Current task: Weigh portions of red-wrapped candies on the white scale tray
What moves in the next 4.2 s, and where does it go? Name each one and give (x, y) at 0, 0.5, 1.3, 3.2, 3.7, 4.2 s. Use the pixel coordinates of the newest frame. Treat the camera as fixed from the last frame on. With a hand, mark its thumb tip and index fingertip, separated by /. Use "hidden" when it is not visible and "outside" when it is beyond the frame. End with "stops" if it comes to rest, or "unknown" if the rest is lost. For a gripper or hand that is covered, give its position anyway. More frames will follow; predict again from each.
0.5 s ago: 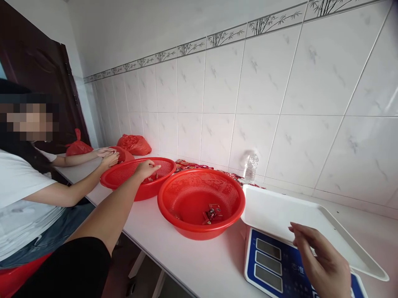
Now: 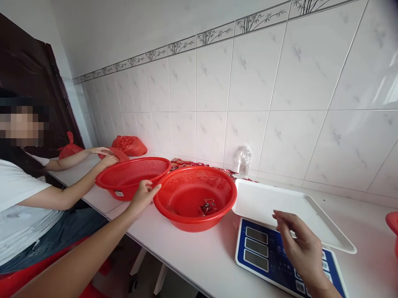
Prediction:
round red plastic colander: (195, 197) (211, 180) (239, 152) (199, 191) stops
batch of red candy packets: (207, 207) (216, 196) (231, 176) (253, 205) stops

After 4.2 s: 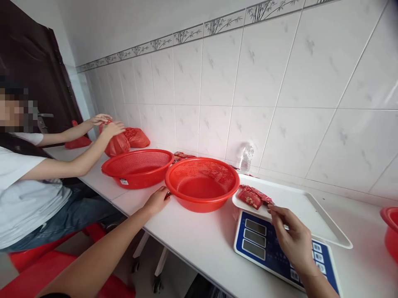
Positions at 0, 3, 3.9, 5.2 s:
handful of red and white candy packets: hidden (170, 198) (165, 209) (167, 185)
left hand: (173, 195)/(175, 190) (171, 185)/(173, 188) (156, 206)/(161, 196) (170, 182)/(168, 185)

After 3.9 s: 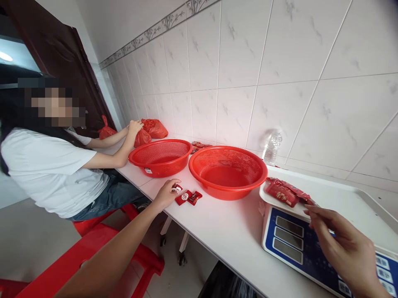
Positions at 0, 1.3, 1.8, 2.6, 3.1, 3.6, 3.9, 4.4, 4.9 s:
handful of red and white candy packets: (185, 195) (186, 172) (183, 177) (179, 186) (186, 172) (202, 208) (274, 198) (298, 195) (301, 193)
left hand: (178, 193)/(182, 183) (189, 170)/(187, 172) unknown

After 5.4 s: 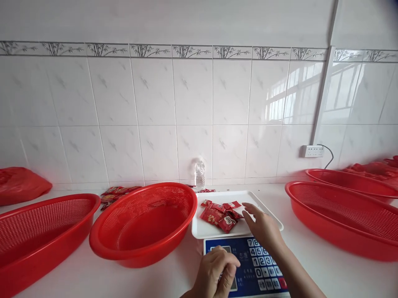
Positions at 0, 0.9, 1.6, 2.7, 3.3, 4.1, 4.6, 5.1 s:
dark red and black candy packet: (234, 215) (219, 193) (227, 198) (236, 200) (228, 195) stops
left hand: (233, 268)/(240, 269) (204, 199)/(209, 214) (227, 195)/(226, 204) (230, 205)/(234, 201) (216, 186)/(229, 188) (234, 202)/(233, 192) (233, 203)/(236, 199) (232, 201)/(235, 195)
right hand: (244, 212)/(241, 206) (226, 186)/(219, 185) (233, 194)/(236, 204) (237, 206)/(232, 202) (237, 200)/(229, 190) (234, 196)/(237, 201) (233, 197)/(234, 208) (236, 204)/(235, 198)

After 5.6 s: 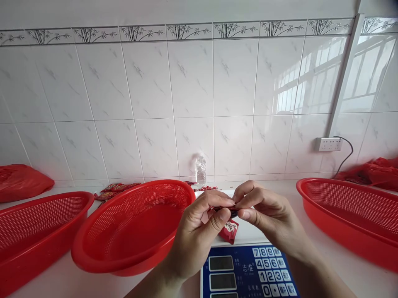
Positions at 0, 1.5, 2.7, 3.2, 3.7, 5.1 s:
dark red and black candy packet: (229, 211) (230, 200) (238, 201) (234, 205) (205, 190) (204, 196)
red candy packet with white round label: hidden hidden hidden hidden (228, 211) (224, 199)
left hand: (229, 211)/(238, 209) (241, 213)/(242, 217) (233, 208)/(238, 207) (236, 213)/(240, 217) (203, 181)/(209, 182) (222, 198)/(223, 192)
right hand: (240, 214)/(242, 219) (238, 194)/(244, 213) (234, 211)/(240, 218) (237, 205)/(240, 218) (230, 203)/(232, 214) (229, 199)/(232, 194)

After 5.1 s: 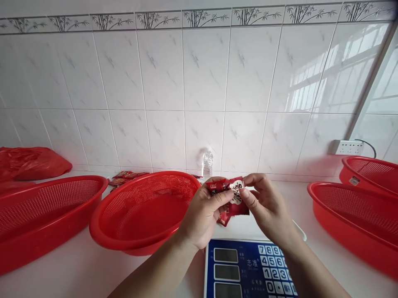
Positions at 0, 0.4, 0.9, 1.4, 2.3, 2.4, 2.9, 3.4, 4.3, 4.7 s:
batch of red candy packets: (229, 213) (229, 213) (229, 213) (229, 213) (229, 213) (229, 213) (229, 213) (229, 213) (240, 208) (240, 207)
dark red and black candy packet: (216, 187) (216, 192) (208, 188) (206, 180) (206, 178) (207, 181) (201, 193) (160, 192) hidden hidden
red candy packet with white round label: (235, 192) (238, 199) (230, 196) (216, 181) (216, 188) (217, 190) hidden hidden hidden hidden
red candy packet with hexagon print: hidden hidden hidden (221, 212) (233, 176) (229, 179) (218, 186) (178, 190) hidden hidden
left hand: (235, 190)/(234, 185) (235, 191)/(234, 194) (227, 185)/(222, 190) (222, 176)/(223, 177) (219, 176)/(217, 173) (220, 176)/(220, 173) (226, 190)/(219, 182) (183, 194)/(173, 181) (247, 216)/(235, 200) (239, 208)/(231, 205)
right hand: (241, 192)/(243, 187) (241, 196)/(245, 198) (229, 207)/(232, 213) (224, 204)/(224, 211) (244, 179)/(241, 174) (241, 181)/(237, 176) (238, 192)/(230, 192) (252, 189)/(243, 184) (266, 180)/(256, 175) (263, 183)/(253, 179)

